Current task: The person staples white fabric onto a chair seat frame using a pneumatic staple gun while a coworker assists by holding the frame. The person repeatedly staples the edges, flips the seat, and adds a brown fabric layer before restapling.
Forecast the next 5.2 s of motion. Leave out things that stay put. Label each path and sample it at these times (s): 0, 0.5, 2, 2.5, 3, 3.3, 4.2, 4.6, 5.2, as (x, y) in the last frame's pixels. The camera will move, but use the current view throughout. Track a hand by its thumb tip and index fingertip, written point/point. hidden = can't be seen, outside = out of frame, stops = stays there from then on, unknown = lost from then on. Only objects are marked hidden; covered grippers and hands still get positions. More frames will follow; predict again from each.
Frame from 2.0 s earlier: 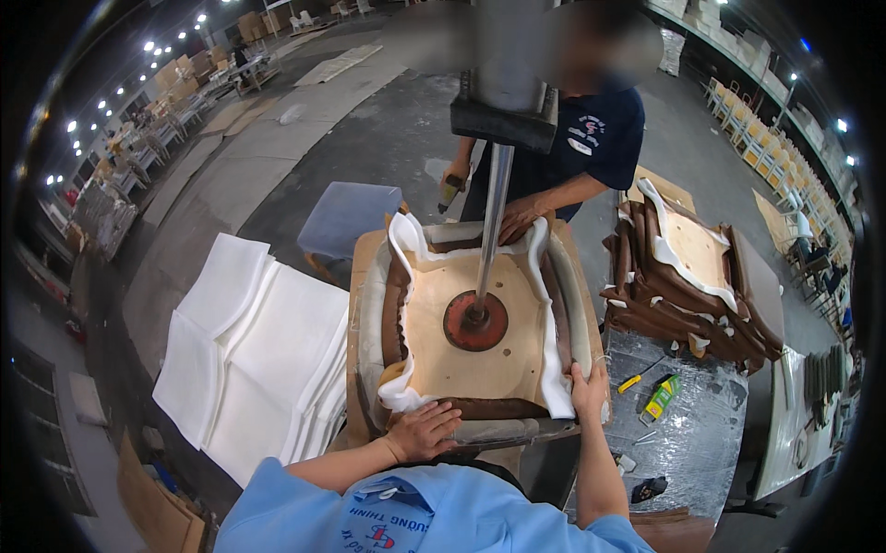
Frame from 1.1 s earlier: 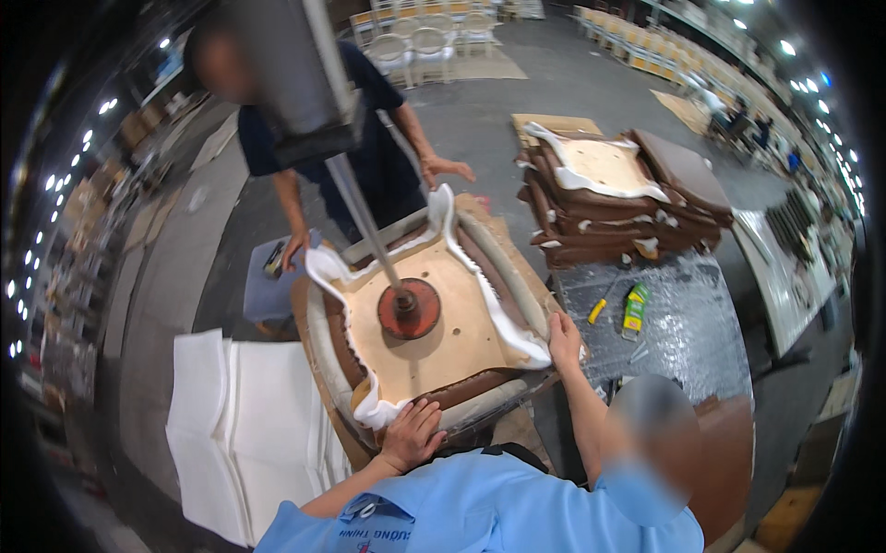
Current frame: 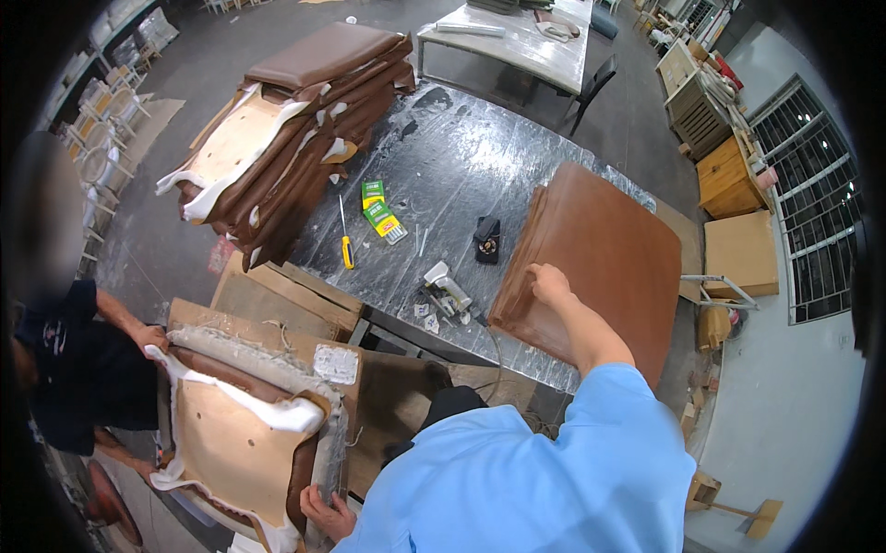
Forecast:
brown leather sheet with tan backing: (604, 270) (611, 251) hidden (501, 229) (382, 531) outside outside outside (242, 513)
grey padded seat mold with yellow center: (252, 440) (252, 440) (238, 450) (238, 459) (239, 460) (240, 463) (239, 505) outside outside
left hand: (331, 489)/(307, 478) (331, 487)/(298, 470) (330, 430)/(315, 423) (358, 464)/(329, 455) (355, 494)/(327, 487) (346, 509)/(318, 501) (386, 491)/(331, 505) outside (213, 551)/(210, 545)

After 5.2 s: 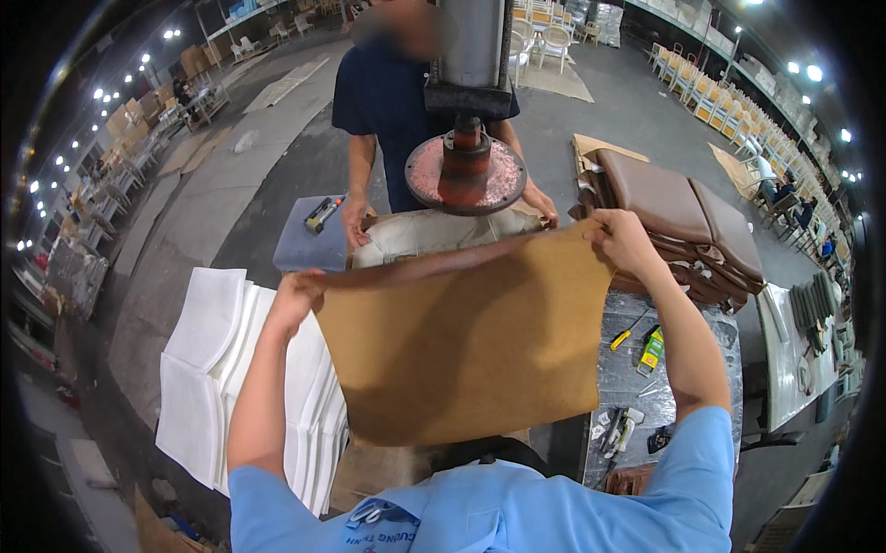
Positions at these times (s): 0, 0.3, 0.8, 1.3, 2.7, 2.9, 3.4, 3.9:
brown leather sheet with tan backing: (464, 339) (458, 307) (457, 320) (466, 311) (443, 301) stops
left hand: (325, 287)/(329, 281) (342, 213)/(342, 212) (341, 371)/(338, 369) (342, 354)/(348, 358) (265, 440)/(257, 443) (245, 438)/(226, 438) (200, 417)/(191, 414) (217, 422)/(203, 406)
right hand: (592, 235)/(591, 228) (554, 187)/(556, 177) (578, 356)/(579, 354) (580, 353)/(581, 366) (355, 387)/(352, 372) (354, 397)/(355, 382) (364, 409)/(359, 381) (361, 408)/(360, 382)

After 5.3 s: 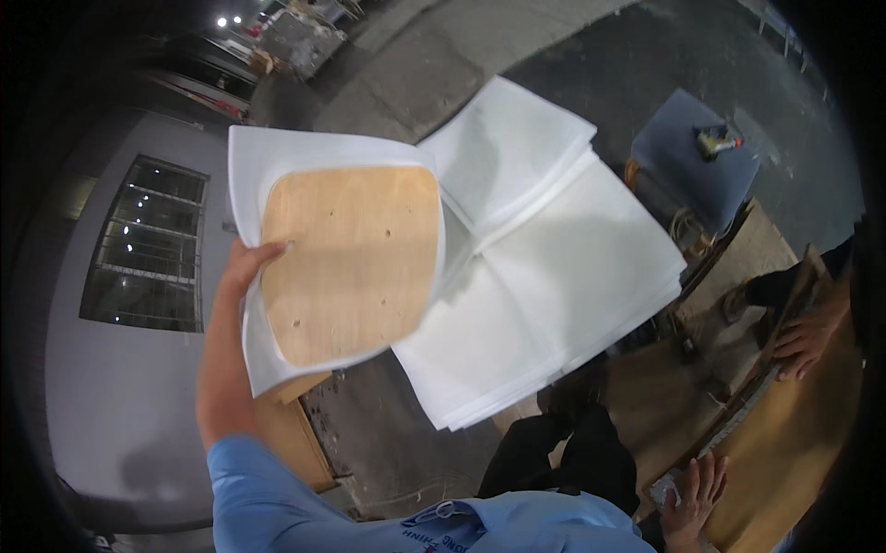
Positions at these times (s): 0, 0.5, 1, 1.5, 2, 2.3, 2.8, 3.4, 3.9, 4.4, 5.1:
plywood seat board with white foam: (349, 260) (398, 394) (419, 449) (246, 254) (764, 439) (804, 483) hidden (809, 459) (801, 446) (801, 453) (792, 458)
left hand: (285, 247)/(279, 234) (233, 439)/(202, 369) (302, 447)/(291, 404) (152, 346)/(180, 318) (516, 356)/(591, 328) (706, 418)/(746, 386) (738, 456)/(763, 435) (746, 464)/(743, 441) (731, 463)/(730, 439) (713, 476)/(724, 450) (740, 400)/(732, 395)
right hand: (676, 490)/(696, 462) (767, 295)/(759, 241) (529, 516)/(530, 472) unknown

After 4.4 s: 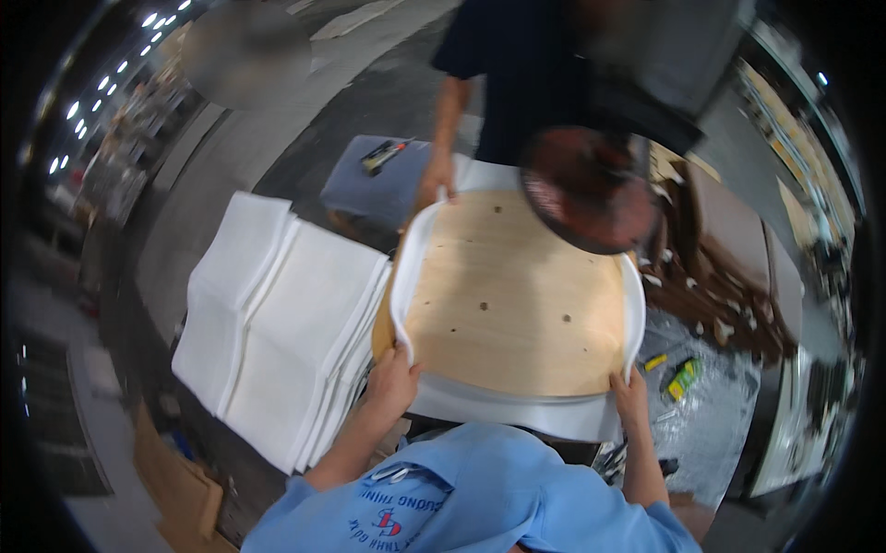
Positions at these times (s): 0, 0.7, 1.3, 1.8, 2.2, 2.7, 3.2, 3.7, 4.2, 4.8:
brown leather sheet with tan backing: (383, 325) (626, 275) (391, 275) (383, 280) (381, 294) (383, 286) (379, 288) (384, 305) (379, 281) (407, 262)
left hand: (412, 367)/(402, 344) (365, 304)/(366, 307) (392, 302)/(389, 303) (389, 299)/(394, 301) (383, 319)/(388, 324) (379, 323)/(382, 323) (380, 319)/(381, 320) (382, 350)/(381, 350) (391, 291)/(391, 293) (399, 289)/(391, 305)
right hand: (611, 372)/(615, 354) (591, 376)/(614, 357) (606, 369)/(607, 370) (609, 369)/(608, 364) (603, 367)/(604, 359) (598, 370)/(602, 360) (604, 370)/(605, 367) (615, 368)/(616, 374) (616, 340)/(612, 344) (617, 333)/(616, 341)

